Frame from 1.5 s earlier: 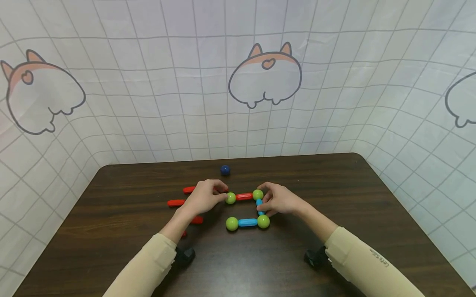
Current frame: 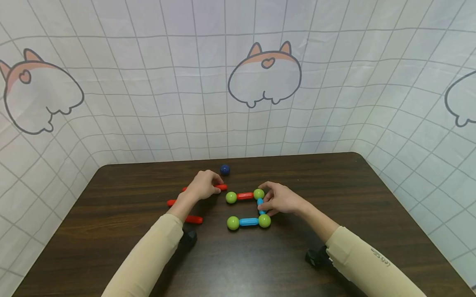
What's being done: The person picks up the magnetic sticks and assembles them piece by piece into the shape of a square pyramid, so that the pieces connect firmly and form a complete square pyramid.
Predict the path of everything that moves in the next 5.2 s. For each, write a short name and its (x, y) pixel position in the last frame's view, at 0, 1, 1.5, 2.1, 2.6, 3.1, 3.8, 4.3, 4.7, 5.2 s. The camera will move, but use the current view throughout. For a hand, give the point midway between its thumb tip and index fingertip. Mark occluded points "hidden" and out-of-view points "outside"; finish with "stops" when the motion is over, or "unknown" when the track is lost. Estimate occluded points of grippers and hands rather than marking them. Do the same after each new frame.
red magnetic stick: (219, 188) (215, 188) (219, 194) (226, 202) (230, 206) stops
left hand: (222, 186) (218, 185) (220, 190) (226, 197) (230, 202) (231, 204) (228, 203) (219, 198) (206, 188) (196, 181)

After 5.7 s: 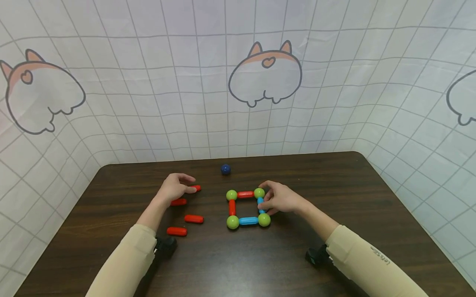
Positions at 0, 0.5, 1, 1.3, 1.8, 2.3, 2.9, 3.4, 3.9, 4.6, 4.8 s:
red magnetic stick: (193, 189) (194, 188) (194, 188) (195, 186) (203, 182) (212, 181) (220, 184) (227, 185) stops
left hand: (197, 183) (197, 186) (198, 186) (200, 184) (207, 182) (214, 180) (223, 182) stops

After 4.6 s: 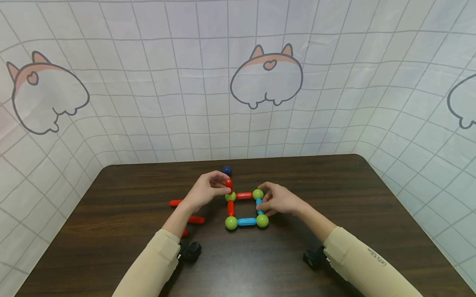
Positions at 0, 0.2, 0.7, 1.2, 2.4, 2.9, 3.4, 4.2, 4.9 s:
red magnetic stick: (231, 209) (231, 209) (232, 209) (234, 202) (236, 201) (242, 196) (246, 194) stops
red magnetic stick: (229, 186) (229, 186) (232, 186) (240, 182) (247, 183) (256, 183) (261, 184) stops
red magnetic stick: (196, 220) (196, 220) (196, 220) (196, 220) (196, 220) (196, 220) (196, 220) (208, 199) (225, 188)
left hand: (230, 184) (227, 184) (220, 184) (216, 187) (209, 201) (206, 213) (202, 219) (212, 197) (227, 185)

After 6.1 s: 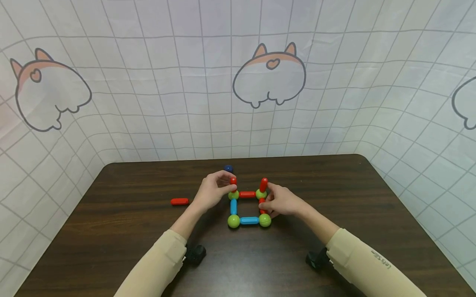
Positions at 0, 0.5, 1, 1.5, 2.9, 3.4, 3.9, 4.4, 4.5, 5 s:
red magnetic stick: (248, 195) (248, 195) (248, 195) (248, 196) (254, 197) (253, 197) (254, 201) (259, 203) stops
red magnetic stick: (263, 185) (263, 185) (263, 185) (265, 186) (264, 201) (264, 201) (263, 206) (265, 210) stops
red magnetic stick: (234, 185) (233, 184) (233, 185) (234, 186) (248, 178) (249, 178) (250, 181) (258, 183) (259, 183) (263, 185)
red magnetic stick: (181, 233) (181, 233) (181, 233) (181, 233) (181, 233) (181, 233) (181, 233) (179, 231) (179, 231) (194, 215)
left hand: (236, 181) (235, 181) (235, 182) (229, 183) (208, 198) (201, 208) (189, 225) (187, 229) (187, 229) (200, 214)
right hand: (261, 194) (260, 195) (260, 195) (260, 194) (264, 207) (258, 191) (253, 192) (258, 192) stops

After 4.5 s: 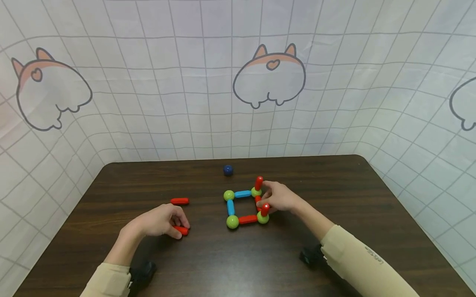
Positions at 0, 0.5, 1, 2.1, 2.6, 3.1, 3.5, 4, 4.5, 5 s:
red magnetic stick: (259, 183) (262, 185) (262, 185) (262, 185) (262, 185) (262, 185) (262, 185) (262, 185) (265, 188) (269, 191)
red magnetic stick: (180, 230) (195, 214) (208, 198) (227, 184) (231, 183) (232, 185) (232, 185) (232, 185) (234, 186) (237, 185)
left hand: (187, 228) (200, 214) (211, 196) (228, 181) (232, 181) (232, 182) (232, 182) (232, 183) (225, 180) (210, 181)

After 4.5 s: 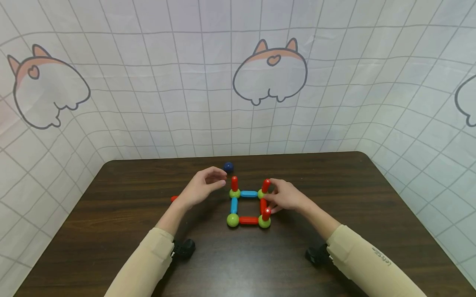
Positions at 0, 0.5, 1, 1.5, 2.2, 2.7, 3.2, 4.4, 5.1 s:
red magnetic stick: (263, 205) (265, 207) (262, 213) (257, 218) (256, 221) (254, 224) (252, 220) (248, 216) (248, 216)
red magnetic stick: (266, 214) (264, 217) (252, 219) (245, 221) (242, 224) (238, 224) (235, 217) (230, 210) (230, 209)
red magnetic stick: (266, 186) (269, 189) (272, 195) (270, 201) (271, 204) (270, 210) (268, 210) (265, 209) (265, 209)
red magnetic stick: (234, 184) (238, 183) (246, 179) (248, 180) (249, 182) (254, 184) (259, 182) stops
red magnetic stick: (174, 198) (174, 198) (174, 198) (182, 199) (185, 199) (192, 194) (202, 188) (227, 179) (231, 182)
left hand: (225, 178) (210, 179) (197, 187) (191, 198) (192, 198) (198, 191) (207, 185) (229, 175) (233, 178)
right hand: (261, 191) (264, 194) (267, 201) (271, 199) (254, 192) (254, 192) (258, 192) stops

